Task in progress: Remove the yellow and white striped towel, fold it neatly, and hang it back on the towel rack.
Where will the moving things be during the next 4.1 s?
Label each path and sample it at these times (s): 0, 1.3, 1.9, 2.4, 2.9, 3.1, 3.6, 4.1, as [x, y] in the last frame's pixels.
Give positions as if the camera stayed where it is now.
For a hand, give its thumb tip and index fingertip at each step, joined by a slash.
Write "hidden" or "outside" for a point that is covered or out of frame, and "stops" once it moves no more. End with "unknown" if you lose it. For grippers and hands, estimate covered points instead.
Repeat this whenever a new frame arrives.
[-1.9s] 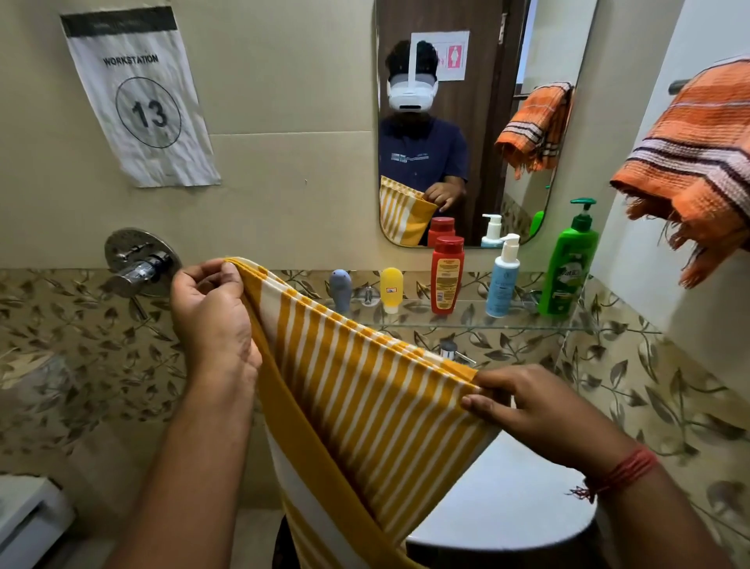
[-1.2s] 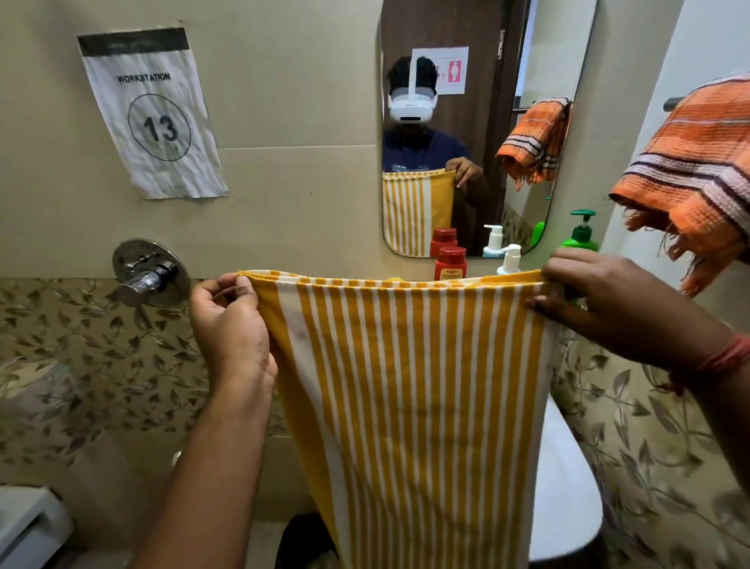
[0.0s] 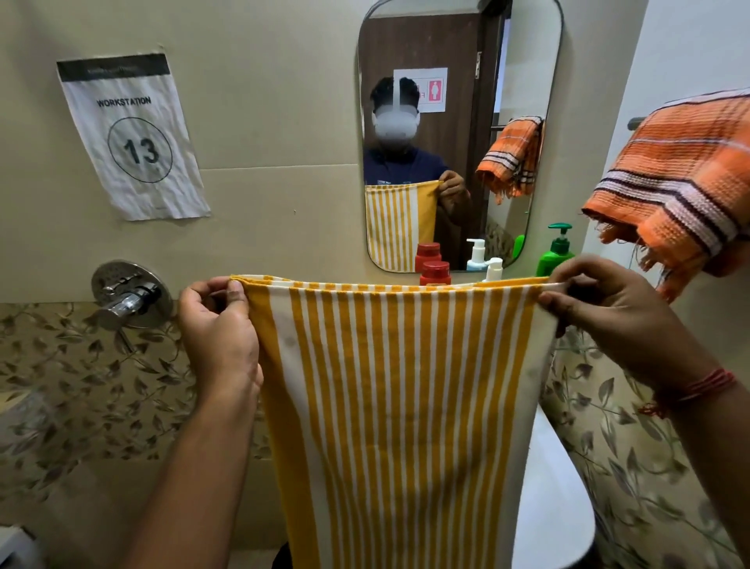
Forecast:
yellow and white striped towel: [398, 422] [404, 423] [417, 414] [400, 429] [395, 439] [374, 427] [393, 421] [407, 410]
left hand: [229, 278]/[221, 276] [256, 276]/[246, 264] [338, 263]/[333, 249] [376, 276]/[373, 257] [375, 290]/[372, 281] [335, 280]/[329, 269] [330, 281]/[324, 272] [330, 270]/[324, 260]
right hand: [550, 300]/[546, 295] [546, 286]/[538, 269] [460, 283]/[449, 281] [385, 290]/[393, 278] [375, 300]/[385, 269] [390, 355]/[394, 315] [446, 325]/[432, 315] [463, 301]/[470, 283]

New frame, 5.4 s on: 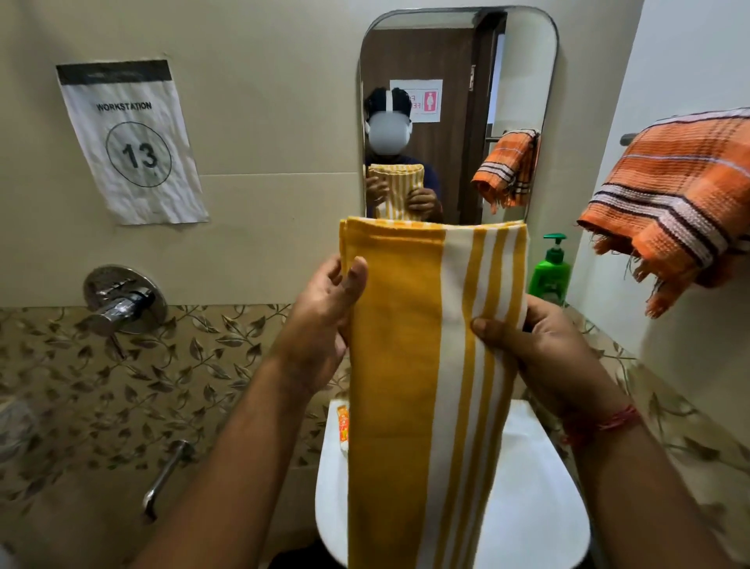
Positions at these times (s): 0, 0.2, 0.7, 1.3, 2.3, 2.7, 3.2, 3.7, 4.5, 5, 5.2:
yellow and white striped towel: [428, 393] [429, 385] [422, 409] [433, 433] [409, 438] [419, 418] [413, 418] [452, 376] outside outside outside
left hand: [369, 265]/[372, 255] [404, 346]/[394, 321] [385, 333]/[391, 313] [392, 341]/[400, 325] [387, 308]/[340, 262] [364, 317]/[338, 263] [367, 323]/[368, 285] [404, 256]/[405, 213] outside outside outside
right hand: [482, 323]/[473, 296] [487, 286]/[476, 265] [475, 332]/[471, 290] [475, 336]/[491, 283] [477, 327]/[503, 286] [451, 325]/[475, 267] [453, 332]/[463, 289] [522, 277]/[545, 228] unknown

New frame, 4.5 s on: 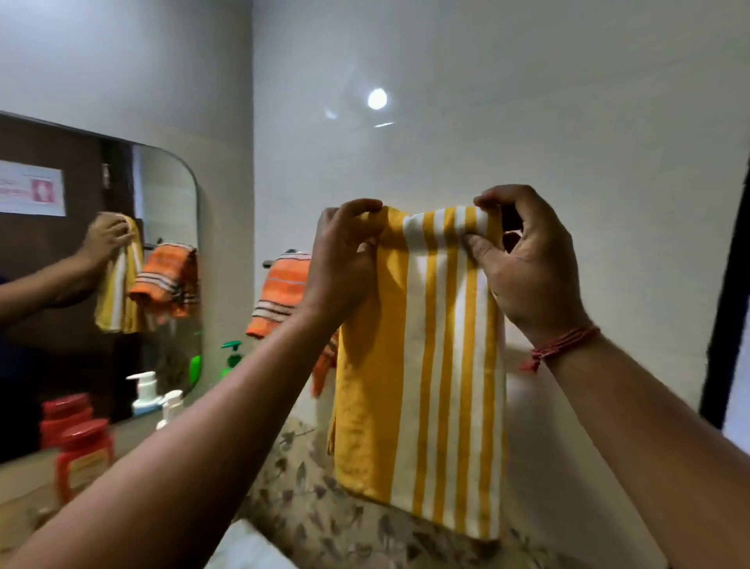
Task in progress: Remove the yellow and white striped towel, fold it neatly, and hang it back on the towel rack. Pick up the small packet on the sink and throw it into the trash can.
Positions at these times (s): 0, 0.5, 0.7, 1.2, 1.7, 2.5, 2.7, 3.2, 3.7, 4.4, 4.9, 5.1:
yellow and white striped towel: [422, 370] [447, 333] [445, 334] [442, 350] [435, 350] [424, 348] [419, 349] [430, 332] [430, 332] hidden hidden hidden
left hand: [368, 243]/[376, 207] [417, 214]/[425, 201] [415, 214]/[420, 208] [431, 247]/[428, 272] [436, 261]/[439, 272] [414, 247]/[409, 268] [404, 264]/[405, 270] [272, 403]/[272, 376] outside outside outside outside
right hand: [468, 234]/[480, 201] [498, 206]/[485, 188] [495, 207]/[482, 195] [476, 235]/[477, 228] [398, 277]/[435, 303] [414, 298]/[445, 280] [406, 286]/[418, 255] [282, 412]/[278, 385] outside outside outside outside

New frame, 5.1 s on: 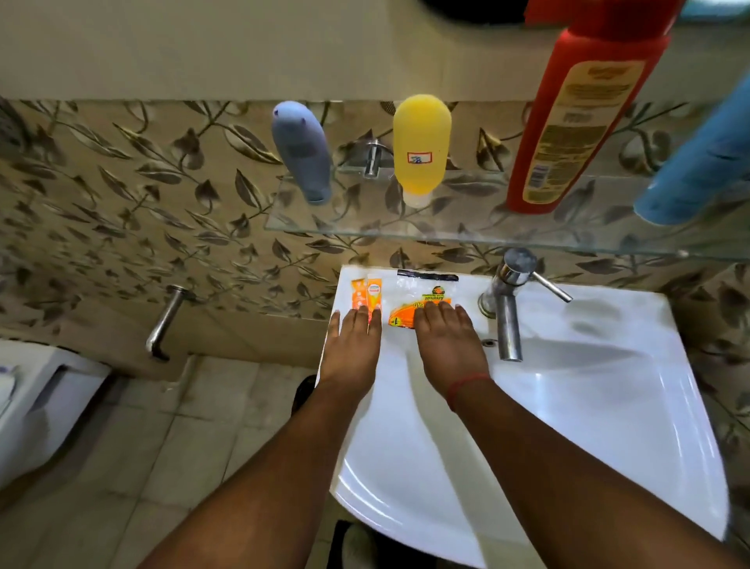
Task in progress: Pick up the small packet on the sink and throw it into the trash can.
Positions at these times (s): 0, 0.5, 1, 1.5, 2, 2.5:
small orange and white sachet: [367, 300] [365, 301] [272, 321] [207, 373] [280, 402] hidden
orange packet with clear top and black strip: [422, 299] [418, 301] [313, 302] [215, 375] [303, 407] hidden
left hand: [364, 344]/[372, 304] [350, 337]/[363, 311] [254, 341]/[258, 326] [197, 388]/[199, 378] [273, 414]/[273, 412] [317, 414]/[315, 412]
right hand: [440, 347]/[427, 321] [438, 335]/[421, 320] [334, 316]/[331, 301] [237, 381]/[241, 375] [314, 417]/[320, 407] [332, 420]/[343, 410]

